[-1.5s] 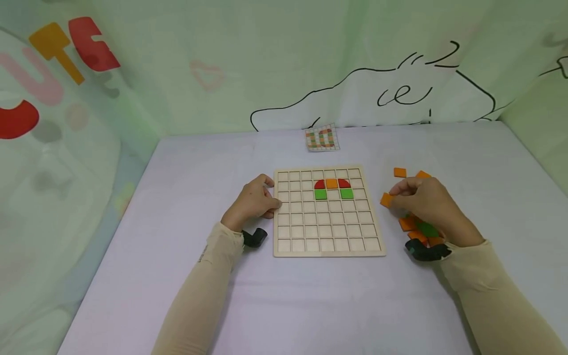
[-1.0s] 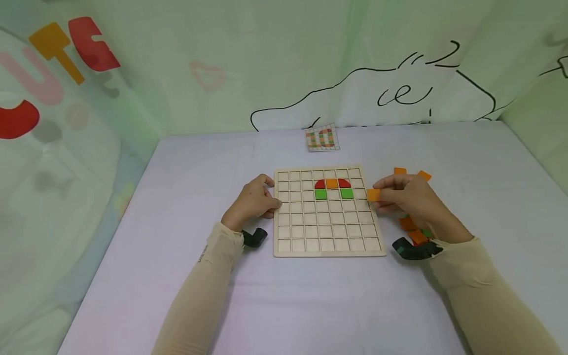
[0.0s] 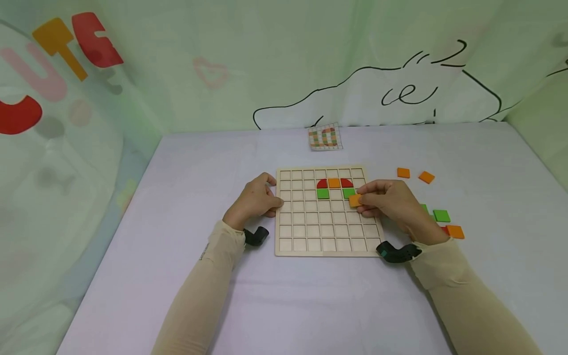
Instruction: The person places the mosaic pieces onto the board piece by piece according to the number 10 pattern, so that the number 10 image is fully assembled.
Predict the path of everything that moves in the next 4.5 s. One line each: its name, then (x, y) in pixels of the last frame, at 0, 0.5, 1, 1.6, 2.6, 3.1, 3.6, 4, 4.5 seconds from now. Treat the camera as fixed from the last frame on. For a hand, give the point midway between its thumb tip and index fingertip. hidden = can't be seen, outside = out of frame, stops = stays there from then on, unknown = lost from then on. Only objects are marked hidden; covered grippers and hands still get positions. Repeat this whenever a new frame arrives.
orange square tile: hidden hidden (424, 216) (424, 216) (420, 216) (419, 216) (414, 217) (410, 208) (376, 200)
right hand: (369, 196) (368, 198) (366, 199) (368, 199) (410, 204) (429, 216) (425, 218) (421, 206) (390, 197)

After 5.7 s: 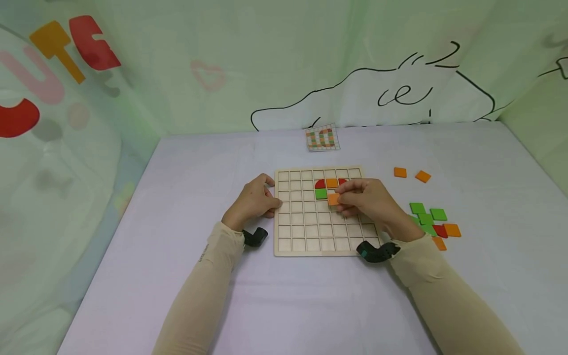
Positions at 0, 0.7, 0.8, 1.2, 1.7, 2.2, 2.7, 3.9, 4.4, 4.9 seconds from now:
orange square tile: (334, 199) (326, 202) (326, 202) stops
right hand: (349, 196) (341, 198) (341, 199) (341, 199) (340, 200) (340, 199) (339, 201) (365, 197) (428, 201) (429, 210)

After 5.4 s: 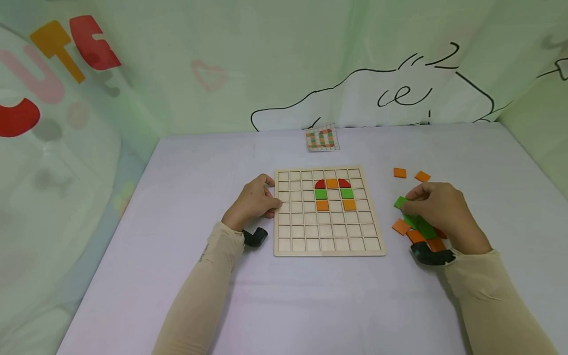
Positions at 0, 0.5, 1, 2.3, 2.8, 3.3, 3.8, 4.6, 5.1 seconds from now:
green square tile: (401, 203) (385, 196) (367, 203) (354, 214) stops
right hand: (416, 204) (399, 195) (382, 199) (369, 210) (367, 210) (366, 211) (367, 212) (426, 198) unknown

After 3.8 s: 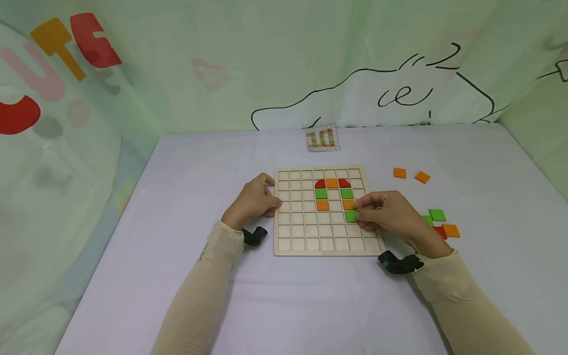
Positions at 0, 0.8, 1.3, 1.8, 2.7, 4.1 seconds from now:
green square tile: (437, 215) hidden hidden hidden (431, 213) (361, 206)
right hand: (367, 212) (426, 198) unknown

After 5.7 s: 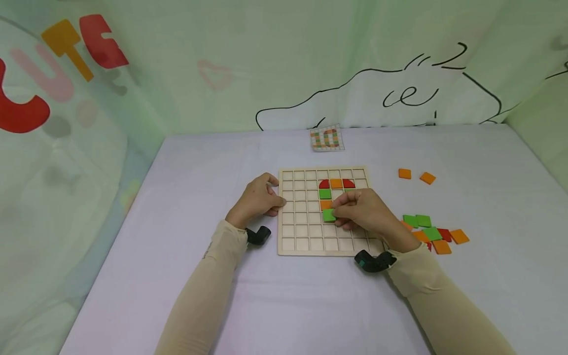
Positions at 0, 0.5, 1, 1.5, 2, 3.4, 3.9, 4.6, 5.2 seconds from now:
orange square tile: (405, 228) (405, 228) (405, 228) (405, 228) (405, 228) (365, 217) (350, 224) (344, 228) (343, 229)
right hand: (345, 211) (344, 212) (344, 213) (349, 208) (404, 212) (380, 214) (367, 220) (360, 224) (359, 227)

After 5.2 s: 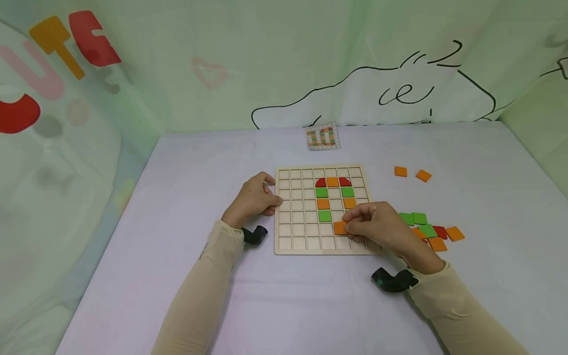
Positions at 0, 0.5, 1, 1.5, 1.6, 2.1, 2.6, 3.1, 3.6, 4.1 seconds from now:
red quarter-circle tile: (422, 246) (422, 246) (422, 246) (421, 241) (422, 243) (429, 250) (422, 253) (383, 245) (381, 240) (383, 239)
right hand: (356, 225) (359, 223) (424, 217) (432, 246) (431, 248) (441, 256) (431, 257) (399, 240) (390, 237) (389, 235)

